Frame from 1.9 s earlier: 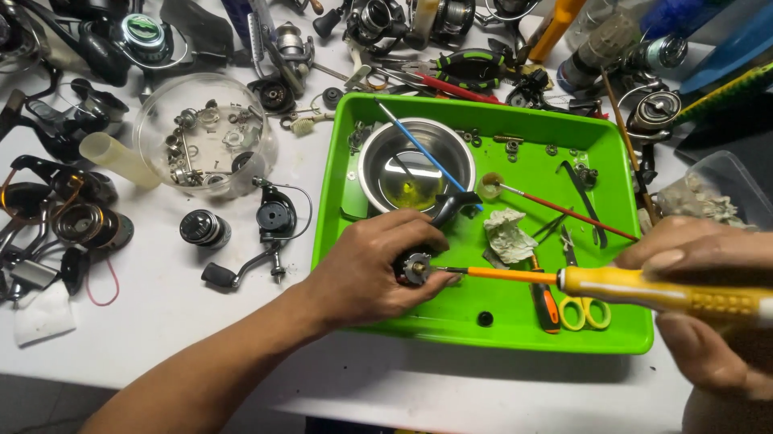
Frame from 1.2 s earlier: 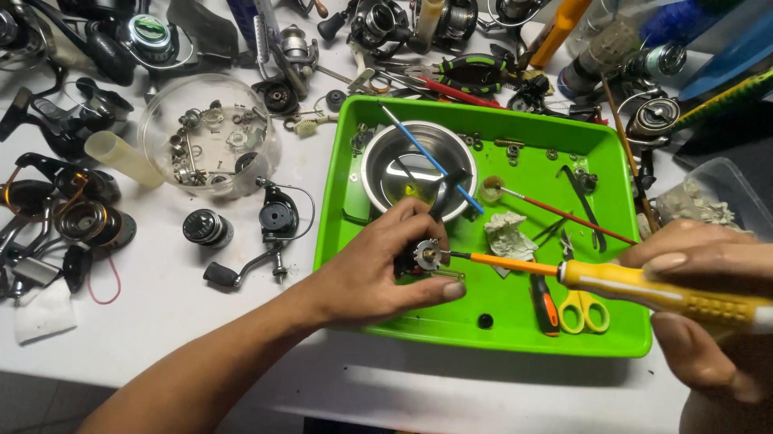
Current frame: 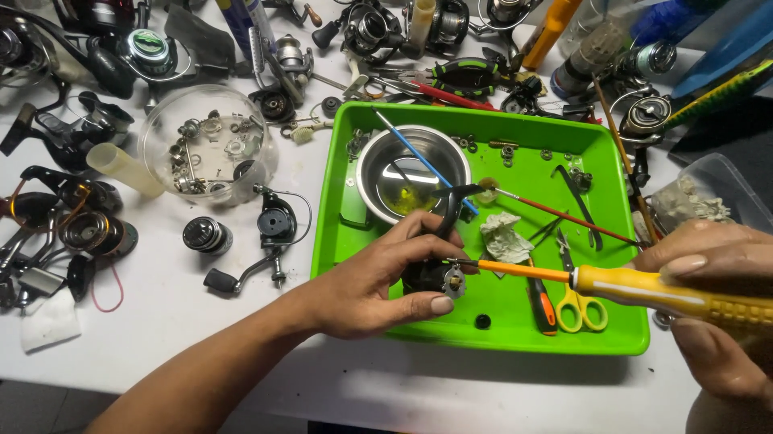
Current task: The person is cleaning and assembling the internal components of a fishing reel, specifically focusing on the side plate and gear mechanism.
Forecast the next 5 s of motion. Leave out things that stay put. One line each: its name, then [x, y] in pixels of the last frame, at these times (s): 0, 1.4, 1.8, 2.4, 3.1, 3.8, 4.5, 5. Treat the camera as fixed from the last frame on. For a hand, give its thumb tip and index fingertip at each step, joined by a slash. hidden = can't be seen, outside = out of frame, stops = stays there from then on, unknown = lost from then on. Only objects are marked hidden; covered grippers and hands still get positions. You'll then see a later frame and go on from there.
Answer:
yellow and white screwdriver with orange shaft: [630, 287] [619, 309] [616, 313] [624, 308] [626, 309] [683, 297] [649, 306] [634, 313]
silver toothed ring plate: [454, 282] [449, 283] [449, 283] [452, 289] [450, 287] [432, 268] [431, 273] [439, 286]
left hand: [445, 306]/[466, 262] [443, 302]/[469, 275] [444, 302]/[466, 280] [444, 308]/[470, 280] [445, 305]/[467, 275] [416, 271]/[446, 254] [417, 286]/[448, 258] [426, 301]/[459, 272]
right hand: [680, 318]/[678, 268] [663, 346]/[646, 285] [658, 350]/[640, 294] [674, 349]/[659, 287] [683, 347]/[668, 289] [726, 297]/[743, 274] [659, 311]/[649, 276] [614, 320]/[613, 289]

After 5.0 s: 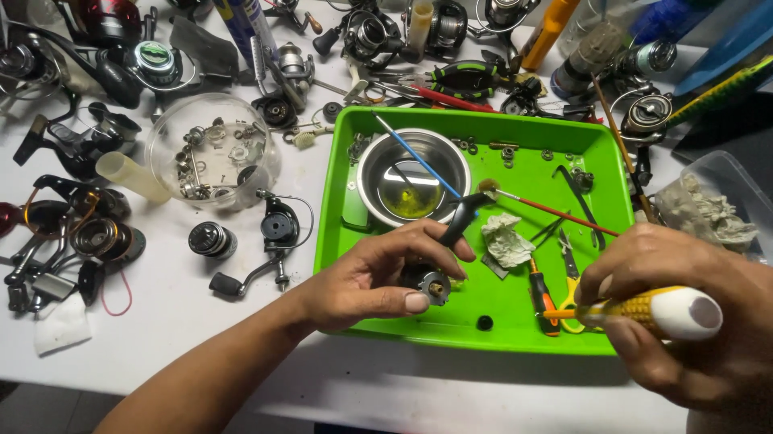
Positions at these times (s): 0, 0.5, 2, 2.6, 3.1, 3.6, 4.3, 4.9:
black fishing reel body: [426, 266] [430, 283] stops
yellow and white screwdriver with orange shaft: [628, 312] [575, 335] [501, 320] [495, 327] [497, 331] [502, 316] stops
silver toothed ring plate: [435, 287] [444, 304] [449, 313] [448, 314] [449, 318] [447, 307] stops
left hand: [421, 302]/[455, 273] [428, 317]/[464, 289] [439, 332]/[467, 256] [439, 330]/[468, 272] [439, 333]/[466, 276] [434, 328]/[441, 288] [434, 325]/[439, 288] [427, 323]/[443, 294]
right hand: [608, 319]/[607, 288] [526, 338]/[535, 311] [451, 338]/[454, 294] [449, 341]/[441, 292] [448, 336]/[444, 298] [453, 328]/[463, 300] [456, 322]/[458, 296] [453, 331]/[461, 293]

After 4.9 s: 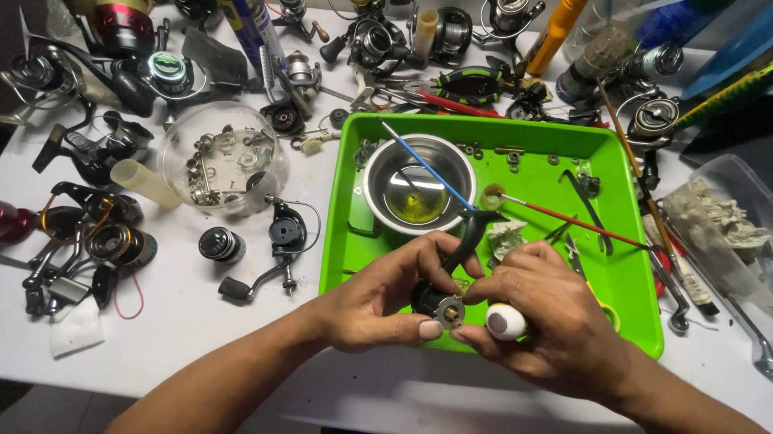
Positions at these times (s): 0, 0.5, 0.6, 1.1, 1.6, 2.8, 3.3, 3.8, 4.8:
black fishing reel body: [435, 289] [440, 290] [440, 289] [441, 284] [438, 277] [435, 264] [434, 263] [429, 261] [418, 254]
yellow and white screwdriver with orange shaft: [505, 319] [509, 316] [512, 314] [548, 309] [514, 297] [526, 292] [537, 292] [541, 281] [532, 309]
silver toothed ring plate: [451, 312] [449, 309] [450, 309] [454, 301] [470, 289] [477, 280] [480, 279] [477, 282] [469, 282]
left hand: [433, 327]/[449, 299] [433, 331]/[451, 295] [435, 331]/[449, 291] [445, 324]/[454, 286] [453, 313]/[457, 256] [451, 299]/[455, 247] [446, 295]/[458, 251] [454, 299]/[454, 255] [451, 283]/[449, 275]
right hand: [459, 335]/[467, 298] [456, 338]/[478, 296] [456, 336]/[477, 292] [488, 311]/[499, 277] [452, 319]/[475, 275] [476, 307]/[483, 272] [485, 306]/[492, 268] [488, 304]/[482, 278] [482, 297]/[487, 286]

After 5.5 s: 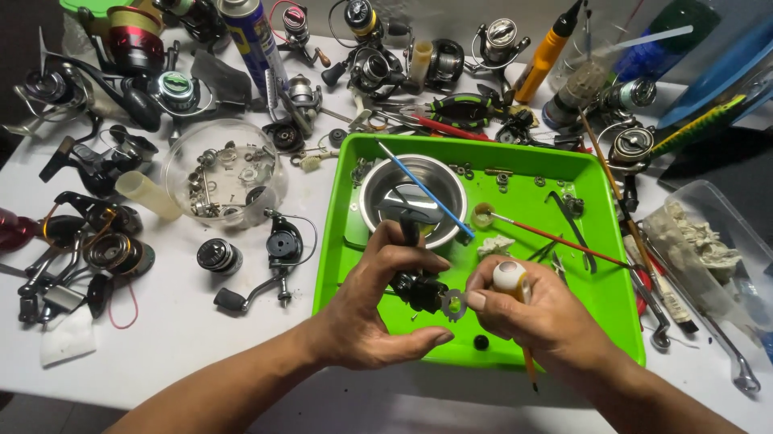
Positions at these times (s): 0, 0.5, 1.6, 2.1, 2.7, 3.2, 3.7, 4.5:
black fishing reel body: [415, 280] [418, 285] [418, 279] [417, 270] [417, 267] [417, 269] [417, 272] [411, 265]
yellow and white screwdriver with orange shaft: [517, 299] [509, 302] [502, 299] [588, 265] [611, 272] [602, 279] [588, 281] [573, 272]
silver toothed ring plate: [454, 304] [450, 301] [439, 296] [435, 284] [435, 282] [440, 283] [442, 285] [441, 273]
left hand: [447, 332]/[441, 263] [451, 326]/[442, 272] [438, 319]/[438, 276] [432, 304]/[433, 268] [431, 301]/[438, 265] [436, 302]/[442, 266] [440, 304]/[446, 271] [443, 295]/[441, 260]
right hand: [468, 296]/[476, 303] [464, 296]/[470, 300] [449, 306]/[466, 302] [557, 244]/[554, 238] [662, 228]/[606, 230] [670, 274]/[633, 255] [644, 281]/[614, 259] [614, 279]/[631, 229]

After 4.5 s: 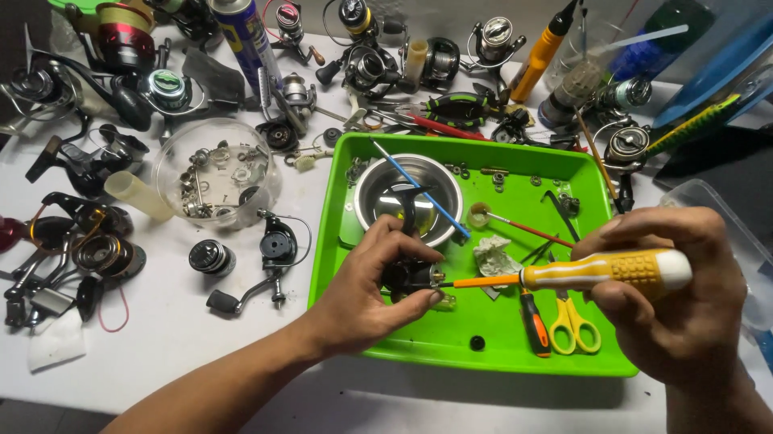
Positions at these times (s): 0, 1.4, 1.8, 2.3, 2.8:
black fishing reel body: [405, 268] [389, 251] stops
yellow and white screwdriver with orange shaft: [568, 275] [527, 252] [527, 251] [528, 248] [525, 246]
silver toothed ring plate: [435, 276] [422, 259] [420, 259] [422, 259] [417, 255]
left hand: [436, 298]/[435, 262] [422, 279]/[419, 247] [419, 276]/[416, 244] [421, 277]/[418, 247] [417, 271]/[413, 239]
right hand: [609, 283]/[625, 231] [583, 245]/[589, 258] [586, 233]/[612, 266] [582, 242]/[565, 220] [577, 255]/[561, 223]

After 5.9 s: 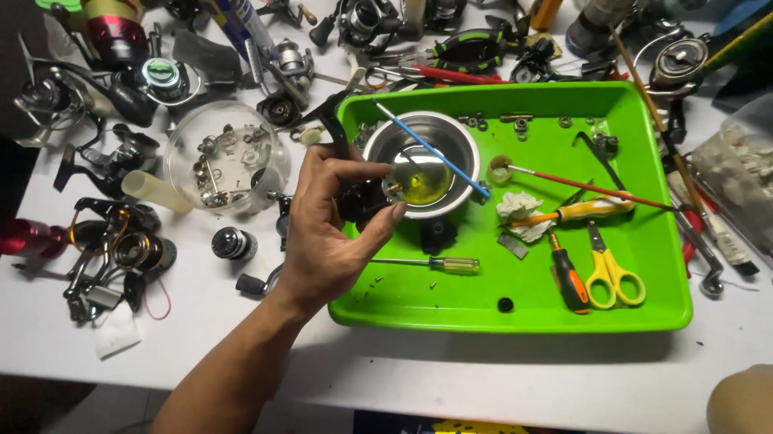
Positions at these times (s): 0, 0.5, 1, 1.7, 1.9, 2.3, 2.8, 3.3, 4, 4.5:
black fishing reel body: [359, 195] [355, 197] [352, 191] [369, 205] [371, 205] [367, 201] [352, 183] [310, 168] [278, 158] [270, 156]
yellow and white screwdriver with orange shaft: [572, 212] [572, 212] [572, 212] [573, 214] [573, 212] [592, 227] [536, 256] [509, 254] [488, 267] [414, 285]
silver toothed ring plate: [394, 188] [392, 188] [389, 186] [403, 203] [404, 207] [400, 202] [381, 177] [342, 156] [305, 142] [294, 137]
left hand: [400, 207]/[383, 171] [397, 210]/[380, 172] [393, 205]/[374, 168] [408, 225]/[394, 188] [409, 231]/[400, 190] [403, 226]/[392, 187] [388, 195]/[377, 163] [349, 177]/[336, 144] [318, 158]/[295, 130] [303, 155]/[286, 127]

